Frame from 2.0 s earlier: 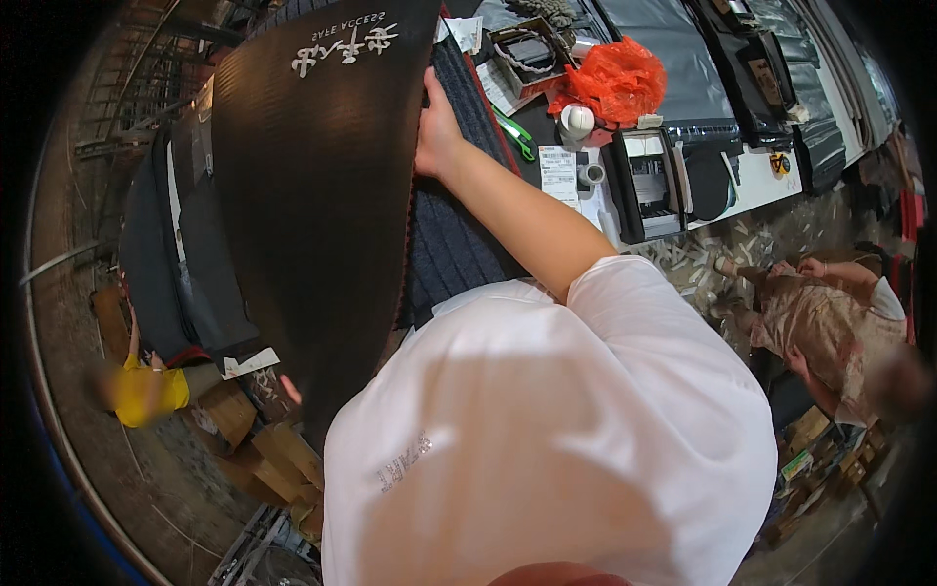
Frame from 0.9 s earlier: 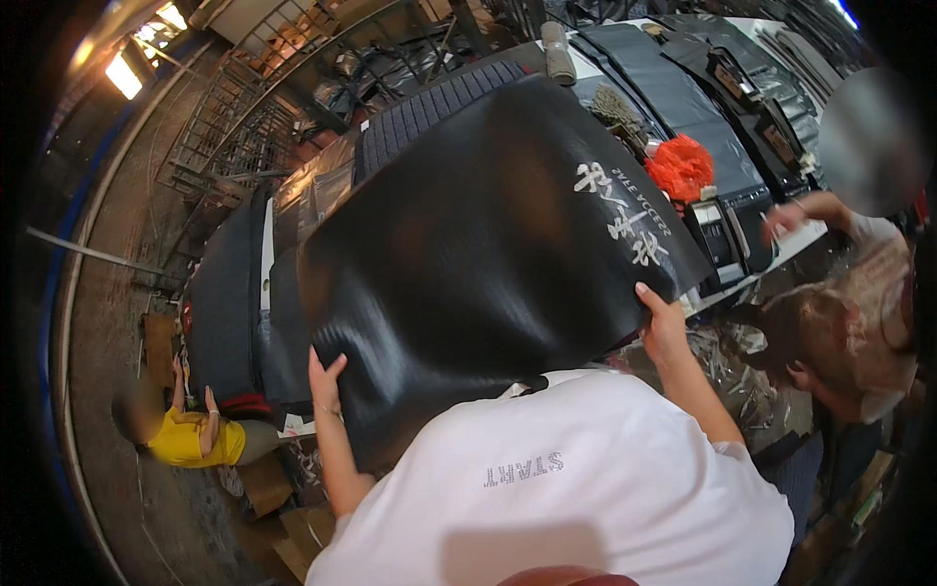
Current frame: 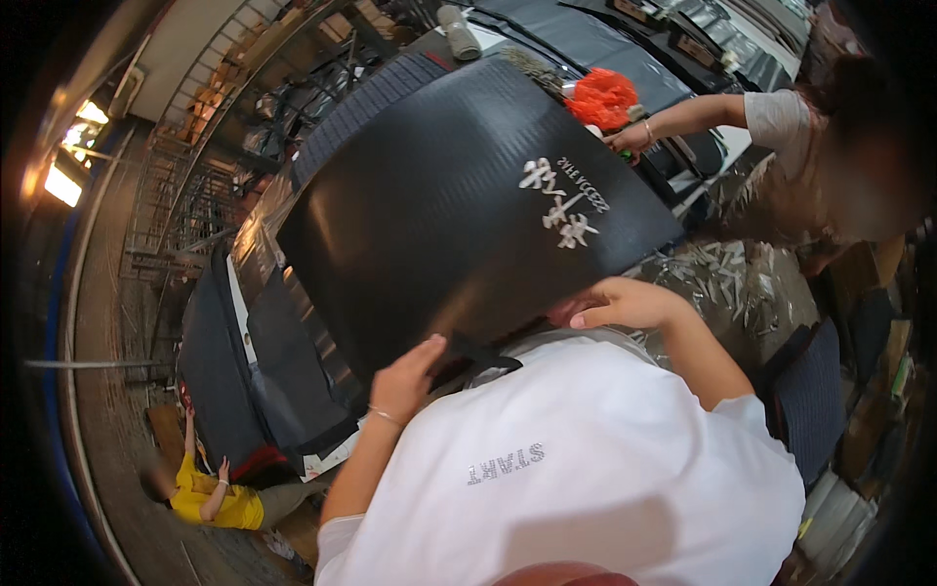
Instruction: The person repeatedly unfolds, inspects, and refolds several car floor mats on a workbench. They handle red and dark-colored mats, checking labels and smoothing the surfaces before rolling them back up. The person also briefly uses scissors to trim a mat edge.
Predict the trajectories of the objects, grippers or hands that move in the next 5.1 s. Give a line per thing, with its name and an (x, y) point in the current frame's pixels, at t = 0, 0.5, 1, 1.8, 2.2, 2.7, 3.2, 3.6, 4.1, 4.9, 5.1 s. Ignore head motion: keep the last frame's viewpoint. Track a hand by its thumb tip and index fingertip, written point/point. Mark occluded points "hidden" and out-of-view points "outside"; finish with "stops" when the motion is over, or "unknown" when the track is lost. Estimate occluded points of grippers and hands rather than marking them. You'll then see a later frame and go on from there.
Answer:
red ribbed mat with black backing: (468, 220) (462, 172) (471, 202) (471, 184) (422, 195) (378, 212) (374, 189) (409, 212) (405, 209) (401, 205) (395, 205)
small dark product tag: hidden hidden hidden (660, 125) (446, 180) (422, 210) stops
left hand: (434, 369)/(440, 339) (229, 49)/(229, 30) (465, 354)/(465, 303) (428, 307)/(430, 304) (462, 307)/(456, 305) (357, 379)/(354, 343) (344, 304)/(341, 270) (404, 357)/(392, 339) (389, 326)/(383, 308) (415, 279)/(398, 258) (404, 252)/(395, 244)
right hand: (574, 323)/(556, 314) (639, 234)/(631, 231) (674, 186)/(671, 182) (665, 143)/(664, 135) (524, 269)/(491, 230) (510, 207)/(502, 199) (482, 168)/(475, 158) (547, 252)/(540, 235) (512, 202)/(514, 188) (483, 175)/(497, 164) (472, 203)/(483, 177)

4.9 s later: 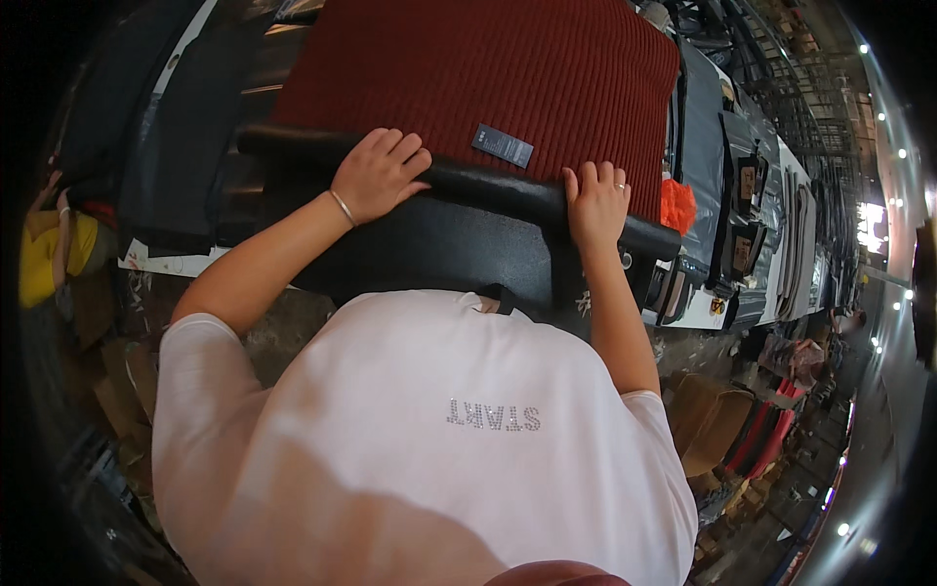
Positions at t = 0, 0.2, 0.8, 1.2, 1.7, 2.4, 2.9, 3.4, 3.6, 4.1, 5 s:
red ribbed mat with black backing: (483, 110) (479, 103) (501, 69) (521, 48) (517, 14) (477, 88) (503, 28) (506, 13) (483, 99) (484, 129) (538, 104)
left hand: (418, 186)/(428, 154) (436, 152)/(432, 131) (494, 66)/(490, 54) (504, 53)/(499, 38) (497, 25)/(476, 28) (480, 102)/(476, 69) (514, 51)/(509, 34) (517, 20)/(493, 24) (468, 177)/(475, 137) (498, 119)/(493, 91) (518, 93)/(511, 55)
right hand: (569, 174)/(586, 180) (542, 188)/(574, 182) (547, 112)/(571, 104) (524, 100)/(563, 60) (535, 84)/(548, 54) (510, 199)/(552, 148) (547, 44)/(556, 37) (541, 78)/(546, 32) (524, 205)/(527, 154) (512, 210)/(546, 133) (510, 147)/(545, 72)

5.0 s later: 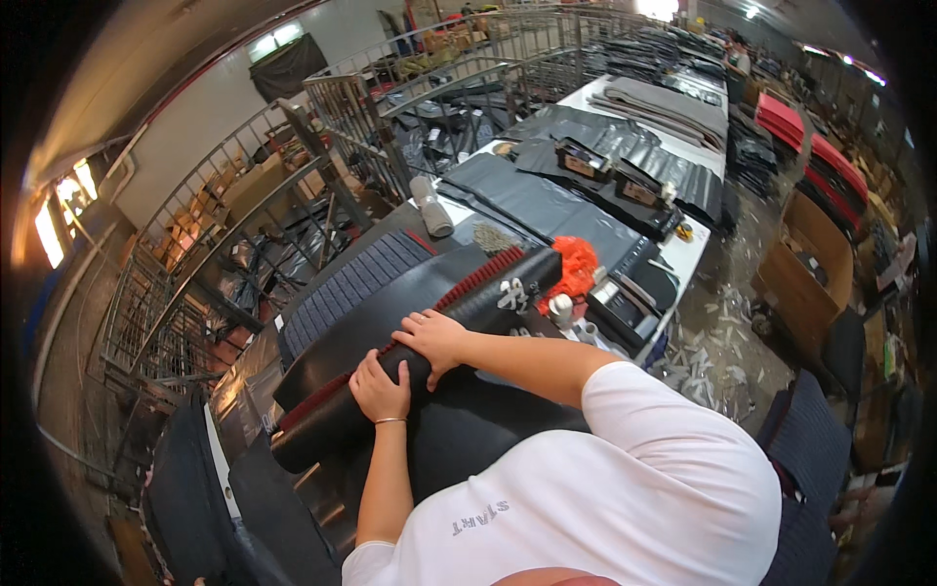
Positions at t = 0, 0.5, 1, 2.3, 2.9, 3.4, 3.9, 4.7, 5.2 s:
red ribbed mat with black backing: (417, 352) (475, 404) (598, 447) (713, 294) (676, 287) (699, 256) (699, 250) (718, 257) (715, 267)
gray plastic mailing bag: (534, 205) (534, 205) (534, 205) (551, 223) (542, 215) (538, 210) (543, 202) (585, 207) (606, 218)
left hand: (402, 360)/(376, 349) (440, 434)/(420, 413) (589, 439)/(583, 420) (604, 271)/(602, 263) (595, 243)/(595, 242) (600, 259)/(574, 256) (610, 253)/(608, 253) (684, 224)/(680, 226) (686, 289)/(682, 291)
right hand: (436, 385)/(399, 334) (461, 420)/(456, 411) (603, 470)/(605, 433) (760, 353)/(771, 335) (721, 312)/(726, 301) (722, 248)/(717, 263) (726, 245)/(721, 263) (735, 247)/(731, 266) (727, 251)/(722, 269)

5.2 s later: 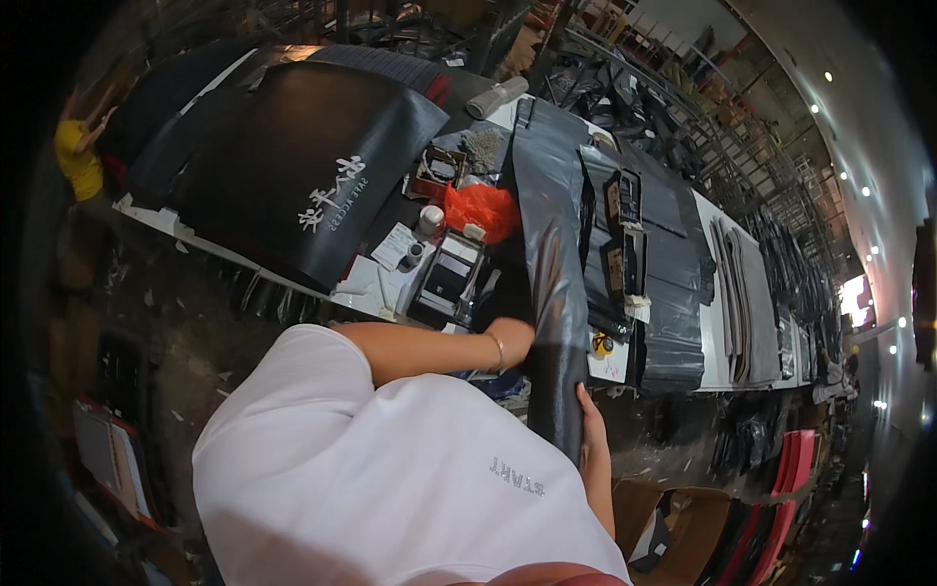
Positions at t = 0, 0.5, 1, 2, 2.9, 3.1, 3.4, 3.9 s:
red ribbed mat with black backing: (556, 374) (508, 335) (298, 213) hidden hidden hidden hidden hidden
gray plastic mailing bag: (553, 227) (488, 166) (310, 85) (276, 162) (253, 163) stops
left hand: (517, 351)/(515, 349) (447, 283)/(446, 279) (274, 166)/(284, 162) (247, 291)/(251, 286) (244, 276)/(244, 277) (240, 278)/(241, 276) (235, 277)/(237, 276) (233, 271)/(238, 268)
right hand: (582, 381)/(562, 388) (537, 268)/(535, 269) (324, 142)/(341, 161) (314, 288)/(311, 274) (280, 245)/(295, 245) (235, 261)/(235, 244) (224, 279)/(225, 270) (229, 265)/(229, 252)

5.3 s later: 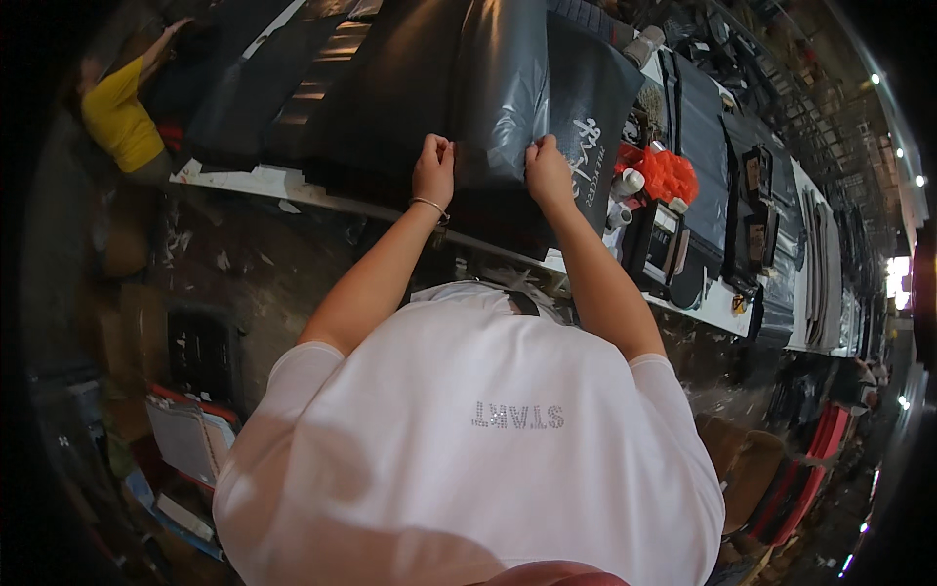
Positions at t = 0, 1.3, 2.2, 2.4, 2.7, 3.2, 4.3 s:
gray plastic mailing bag: (502, 88) (489, 84) (514, 50) (504, 39) stops
white shipping label: hidden (583, 206) (633, 175) (577, 126) (533, 123) (483, 45) (518, 96)
left hand: (448, 141)/(445, 142) (488, 139)/(480, 95) (529, 124)/(510, 73) (534, 89)/(545, 80) (508, 92)/(539, 96) (477, 93)/(480, 45) (474, 81)/(480, 87)
right hand: (529, 143)/(540, 146) (573, 227)/(577, 216) (635, 179)/(639, 171) (590, 146)/(590, 132) (525, 140)/(524, 129) (503, 111)/(502, 101) (524, 129)/(531, 129)

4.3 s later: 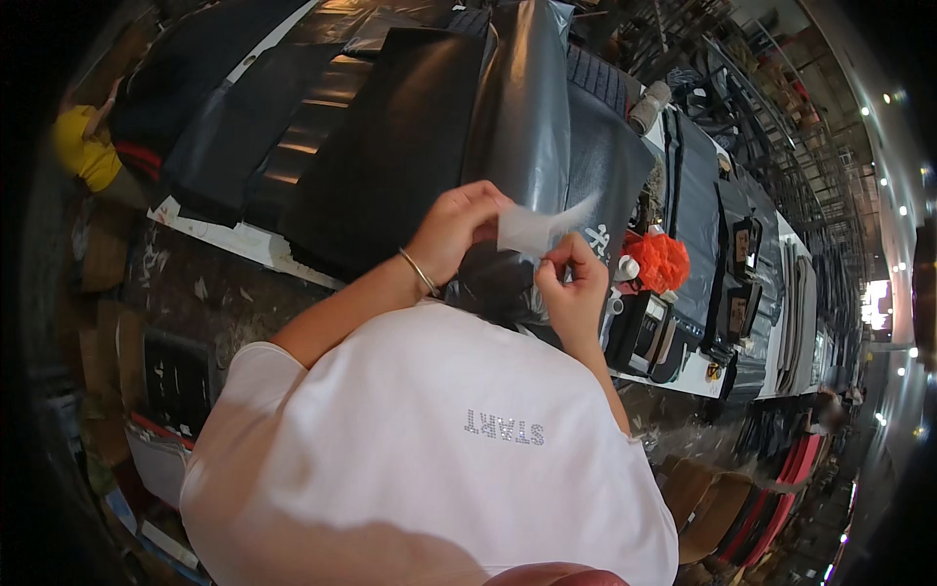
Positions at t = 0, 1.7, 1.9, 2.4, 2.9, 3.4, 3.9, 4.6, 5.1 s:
black-backed mat with white lettering: (432, 161) (432, 161) (432, 161) (432, 161) (432, 161) (432, 161) (432, 161) (432, 161) (492, 181)
gray plastic mailing bag: (520, 146) (544, 183) (560, 227) (591, 224) (646, 276) (715, 425) hidden hidden hidden
white shipping label: (545, 227) (550, 213) (578, 269) (564, 262) (625, 484) hidden hidden hidden hidden
left hand: (499, 203)/(504, 211) (495, 140)/(493, 130) (508, 137)/(505, 134) (545, 108)/(562, 129) (618, 295)/(653, 325) (662, 460)/(691, 419) (581, 378)/(612, 357) (452, 314)/(493, 274) (459, 292)/(479, 274)
right hand: (545, 264)/(553, 266) (589, 328)/(579, 335) (617, 374)/(610, 386) (571, 386)/(631, 383) (633, 505)/(637, 485) (570, 466)/(554, 452) (864, 295)/(848, 266) (523, 302)/(542, 258) (597, 350)/(596, 348)

